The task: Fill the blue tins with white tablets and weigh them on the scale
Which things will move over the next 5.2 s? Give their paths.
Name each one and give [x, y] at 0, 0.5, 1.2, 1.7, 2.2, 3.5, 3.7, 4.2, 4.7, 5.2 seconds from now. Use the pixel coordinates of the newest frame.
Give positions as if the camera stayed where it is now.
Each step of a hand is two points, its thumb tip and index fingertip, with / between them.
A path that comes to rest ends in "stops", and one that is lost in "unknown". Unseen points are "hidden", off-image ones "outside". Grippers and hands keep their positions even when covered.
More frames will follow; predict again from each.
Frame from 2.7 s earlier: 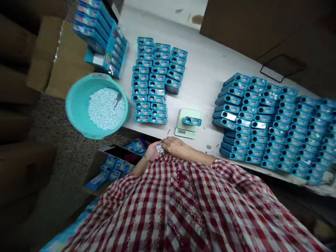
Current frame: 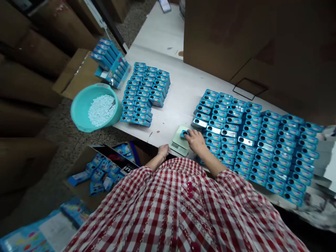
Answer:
handful of white tablets: hidden [153, 145] [155, 144] [161, 147] [164, 141] [155, 147] [157, 144] [151, 147] [152, 147] [153, 148]
left hand: [170, 145]/[169, 147] [155, 140]/[157, 139] [157, 139]/[161, 137] [165, 140]/[169, 138] [167, 136]/[172, 135] [159, 141]/[163, 140] [161, 138]/[167, 137] [155, 140]/[162, 138] stops
right hand: [189, 138]/[184, 135] [200, 151]/[199, 147] [192, 147]/[194, 139] [166, 148]/[162, 145] [180, 137]/[178, 136] [164, 145]/[161, 144] [179, 138]/[177, 137] [154, 150]/[152, 148] [165, 143]/[163, 142] [161, 147]/[159, 145]

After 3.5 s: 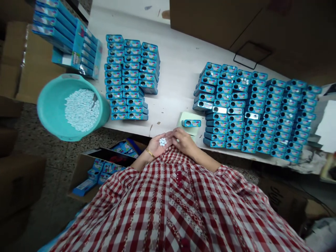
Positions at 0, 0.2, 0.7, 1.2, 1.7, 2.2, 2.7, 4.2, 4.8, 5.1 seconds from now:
blue tin: [204, 105] [204, 105] [204, 105] [204, 105] [204, 105] [204, 105] [204, 105] [198, 96] [192, 119] [190, 122]
handful of white tablets: [163, 141] [165, 138] [158, 142] [160, 142] [161, 142] [157, 144] [158, 142] [140, 143] [147, 126] [157, 132]
left hand: [165, 134]/[170, 132] [168, 131]/[174, 128] [161, 133]/[168, 130] [161, 136]/[166, 134] [162, 135]/[168, 133] [159, 137]/[164, 135] [158, 134]/[163, 134] [140, 136]/[140, 137] [148, 117]/[149, 115] [158, 124]/[162, 124]
right hand: [173, 138]/[170, 137] [188, 126]/[185, 126] [163, 145]/[159, 143] [174, 136]/[171, 135] [171, 141]/[167, 139] [165, 146]/[161, 145] [200, 121]/[197, 119] [183, 99]/[182, 95] [198, 122]/[194, 121] [179, 134]/[176, 129]

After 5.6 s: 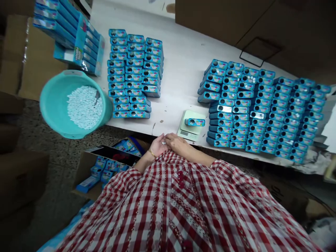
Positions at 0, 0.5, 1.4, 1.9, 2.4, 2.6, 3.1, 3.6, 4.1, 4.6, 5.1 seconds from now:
blue tin: [195, 122] [195, 122] [178, 127] [189, 125] [195, 123] [195, 123] [195, 123] [195, 123] [178, 125] [181, 125] [196, 122]
handful of white tablets: [164, 142] [165, 136] [168, 124] [168, 126] [162, 133] [163, 133] [162, 133] [163, 132] [170, 124] [172, 123] [167, 126]
left hand: [165, 134]/[172, 133] [169, 136]/[172, 137] [166, 118]/[171, 116] [167, 119]/[171, 118] [162, 127]/[166, 125] [161, 127]/[166, 125] [160, 127]/[165, 124] [162, 126]/[167, 123] [169, 118]/[174, 116] [172, 117]/[175, 116] [166, 120]/[170, 119]
right hand: [168, 143]/[165, 143] [169, 145]/[165, 144] [186, 129]/[182, 120] [192, 128]/[192, 120] [208, 129]/[215, 117] [218, 127]/[225, 116] [208, 128]/[214, 117] [201, 129]/[206, 117] [184, 130]/[179, 121] [184, 132]/[177, 123] [198, 125]/[201, 118]

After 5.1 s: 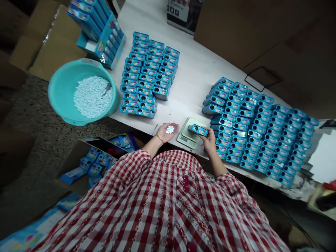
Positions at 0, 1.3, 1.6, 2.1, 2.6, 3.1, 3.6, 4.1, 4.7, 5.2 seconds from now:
blue tin: [199, 130] [200, 130] [200, 130] [189, 131] [197, 130] [196, 130] [196, 130] [176, 109] [163, 99] [163, 99]
blue tin: [215, 109] [215, 109] [215, 109] [215, 109] [215, 109] [215, 109] [215, 109] [215, 109] [211, 109] [196, 128]
handful of white tablets: [170, 130] [165, 144] [169, 137] [173, 130] [165, 130] [158, 131] [156, 131] [147, 132] [153, 132] [160, 131]
left hand: [171, 124]/[174, 123] [169, 138]/[173, 138] [170, 132]/[172, 132] [174, 124]/[178, 123] [167, 124]/[169, 124] [158, 125]/[161, 124] [156, 126]/[159, 124] [145, 127]/[147, 125] [152, 127]/[155, 125] [160, 125]/[163, 124]
right hand: [200, 133]/[204, 128] [169, 147]/[167, 147] [204, 139]/[211, 130] [194, 136]/[193, 127] [198, 133]/[200, 128] [218, 131]/[224, 123] [200, 137]/[208, 123] [178, 113]/[177, 106] [214, 111]/[211, 111] [201, 132]/[200, 126]

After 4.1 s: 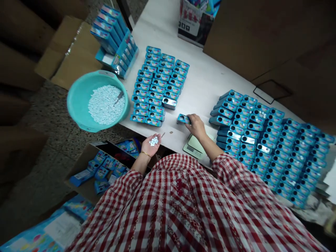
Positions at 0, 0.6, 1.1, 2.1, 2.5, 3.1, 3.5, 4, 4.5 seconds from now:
blue tin: [184, 120] [171, 109] stops
blue tin: [223, 121] [218, 121] [203, 141] [204, 141] [203, 140] [170, 116] stops
blue tin: [226, 113] [226, 113] [226, 113] [226, 113] [226, 113] [221, 114] [217, 116] [201, 143] [207, 144]
handful of white tablets: [154, 141] [160, 141] [167, 141] [162, 138] [163, 142] [157, 143] [164, 141] [166, 143] [170, 147]
left hand: [153, 136]/[155, 134] [160, 136]/[162, 134] [167, 135]/[171, 134] [162, 133]/[165, 131] [162, 136]/[166, 134] [156, 139]/[159, 136] [165, 136]/[168, 134] [166, 138]/[169, 136] [171, 142]/[175, 141]
right hand: [186, 123]/[185, 117] [222, 124]/[219, 123] [209, 145]/[208, 138] [206, 146]/[209, 138] [204, 143]/[206, 138] [218, 117]/[220, 112] [221, 118]/[218, 114] [202, 147]/[201, 144] [206, 156]/[202, 151]

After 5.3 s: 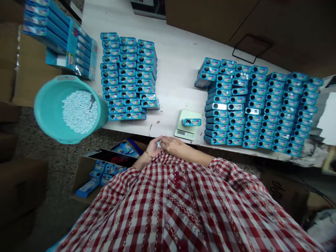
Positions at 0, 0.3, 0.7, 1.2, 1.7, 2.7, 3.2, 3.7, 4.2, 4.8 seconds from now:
blue tin: [192, 122] [192, 122] [188, 121] [175, 125] [191, 123] [190, 122] [179, 118] [150, 111] stops
blue tin: [207, 77] [207, 77] [207, 77] [207, 77] [207, 77] [207, 77] [207, 77] [202, 80] [193, 102] [189, 120]
handful of white tablets: [159, 144] [161, 142] [160, 132] [165, 127] [160, 130] [153, 133] [148, 135] [150, 133] [153, 133] [154, 134]
left hand: [163, 136]/[166, 137] [161, 136]/[163, 137] [159, 126]/[161, 126] [164, 120]/[166, 120] [159, 124]/[161, 124] [152, 127]/[154, 125] [147, 129]/[148, 127] [149, 128]/[150, 126] [152, 128]/[153, 127] [152, 129]/[155, 127]
right hand: [163, 146]/[162, 146] [175, 142]/[172, 138] [191, 123]/[191, 118] [183, 128]/[179, 120] [191, 126]/[194, 119] [194, 128]/[200, 114] [182, 122]/[181, 115] [194, 88]/[192, 83] [200, 103]/[194, 102] [203, 123]/[204, 113]

